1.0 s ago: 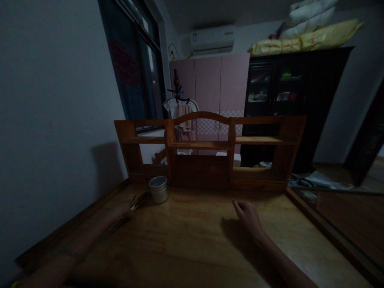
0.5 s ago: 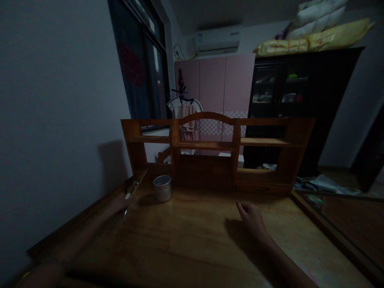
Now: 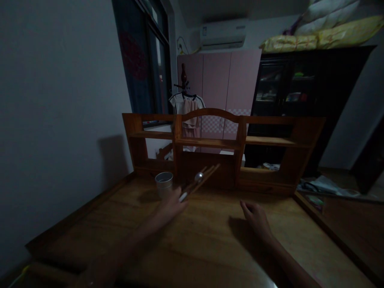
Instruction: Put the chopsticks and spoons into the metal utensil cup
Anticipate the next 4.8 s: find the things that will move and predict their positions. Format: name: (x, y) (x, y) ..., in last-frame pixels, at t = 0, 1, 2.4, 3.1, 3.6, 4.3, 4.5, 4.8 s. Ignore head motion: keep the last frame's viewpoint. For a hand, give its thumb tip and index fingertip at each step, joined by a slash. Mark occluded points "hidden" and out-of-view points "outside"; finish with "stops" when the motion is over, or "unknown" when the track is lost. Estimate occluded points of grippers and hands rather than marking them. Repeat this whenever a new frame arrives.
bunch of chopsticks and spoons: (191, 188) (192, 202) (195, 206) stops
left hand: (186, 200)/(185, 194) (199, 211)/(196, 195) (205, 211)/(197, 194) (200, 202)/(196, 203) (202, 206)/(201, 206) stops

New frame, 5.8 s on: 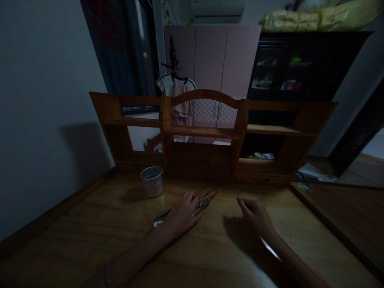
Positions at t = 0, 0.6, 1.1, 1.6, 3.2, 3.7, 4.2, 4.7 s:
metal utensil cup: (152, 182) (152, 182) (152, 182) (152, 182) (249, 212) (243, 199) (239, 191) (240, 191)
bunch of chopsticks and spoons: (191, 208) (191, 208) (191, 208) (183, 212) stops
left hand: (202, 211)/(199, 204) (198, 206)/(198, 205) (199, 206)/(199, 204) (182, 183)/(180, 176) (255, 230)/(248, 192) (227, 214)/(226, 219) (225, 214)/(221, 225) (227, 218)/(224, 228)
right hand: (238, 199)/(246, 214) (238, 200)/(247, 214) (238, 200)/(246, 214) (238, 200)/(246, 215) (242, 210)/(249, 189) unknown

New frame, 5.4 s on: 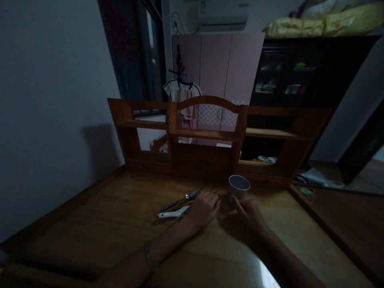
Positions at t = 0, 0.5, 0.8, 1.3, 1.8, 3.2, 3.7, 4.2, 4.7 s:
pair of wooden chopsticks: hidden hidden hidden (206, 198) (206, 200) (205, 174) (215, 188) (218, 190) (224, 192)
left hand: (218, 203)/(217, 204) (201, 202)/(202, 203) (203, 203)/(204, 202) (204, 212)/(204, 212) (203, 210)/(203, 212) (205, 180)/(205, 180) (219, 194)/(219, 194) (219, 203)/(220, 200) (222, 211)/(224, 209)
right hand: (233, 201)/(238, 215) (233, 203)/(239, 217) (234, 203)/(239, 216) (233, 203)/(238, 216) (232, 203)/(237, 217) (231, 205)/(236, 217) (225, 209)/(221, 206) (224, 205)/(221, 199) (226, 203)/(222, 200)

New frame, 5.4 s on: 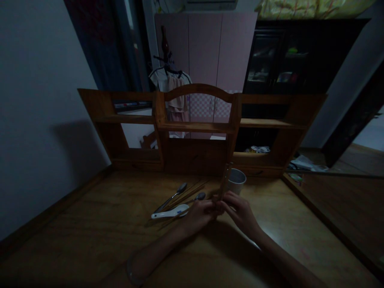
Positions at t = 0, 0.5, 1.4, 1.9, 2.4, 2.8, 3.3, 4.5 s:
pair of wooden chopsticks: (224, 189) (224, 186) (231, 184) (229, 185) (229, 185) (229, 185) (229, 186) (224, 190)
left hand: (222, 212)/(224, 212) (221, 214)/(224, 213) (187, 189)/(191, 187) (183, 191)/(183, 189) (182, 191)/(185, 188) (186, 192)/(188, 189) (188, 193)/(187, 194) (218, 206)/(220, 206)
right hand: (221, 203)/(219, 206) (219, 205)/(217, 204) (224, 196)/(224, 185) (223, 197)/(222, 187) (224, 198)/(222, 188) (223, 199)/(221, 189) (223, 199)/(222, 190) (222, 203)/(219, 202)

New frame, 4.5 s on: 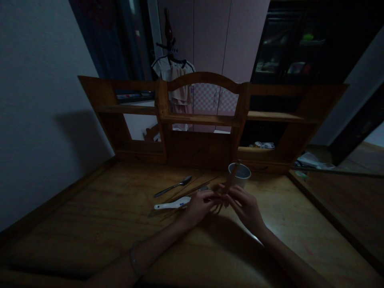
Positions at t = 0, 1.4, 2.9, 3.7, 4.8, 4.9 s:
pair of wooden chopsticks: (229, 184) (225, 186) (237, 161) stops
left hand: (222, 200)/(224, 200) (225, 206)/(225, 208) (220, 201)/(220, 211) (221, 201)/(221, 210) stops
right hand: (226, 197)/(223, 196) (227, 173)/(229, 175) (238, 152)/(239, 156) (236, 154)/(235, 155) (243, 150)/(239, 153) (252, 149)/(246, 153)

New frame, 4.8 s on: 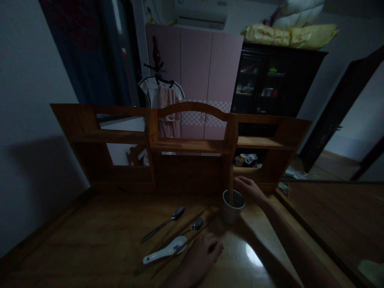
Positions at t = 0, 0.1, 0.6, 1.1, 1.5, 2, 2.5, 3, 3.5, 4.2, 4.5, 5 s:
pair of wooden chopsticks: hidden hidden (190, 222) (190, 222) (191, 222) (189, 221) (192, 204) (211, 214) (215, 217) (210, 215) stops
left hand: (221, 243)/(222, 254) (220, 241)/(223, 251) (188, 216)/(189, 217) (187, 223)/(186, 223) (186, 227)/(186, 222) (182, 220)/(184, 217) (198, 216)/(198, 211) (211, 228)/(214, 227) unknown
right hand: (237, 180)/(233, 181) (244, 178)/(238, 180) (255, 197)/(250, 204) (252, 199)/(247, 207) (252, 200)/(247, 207) (250, 199)/(246, 208) (261, 195)/(252, 202) (225, 202)/(216, 187) (218, 210)/(215, 208) (213, 209)/(213, 209) (213, 212)/(216, 212) (215, 215)/(214, 214)

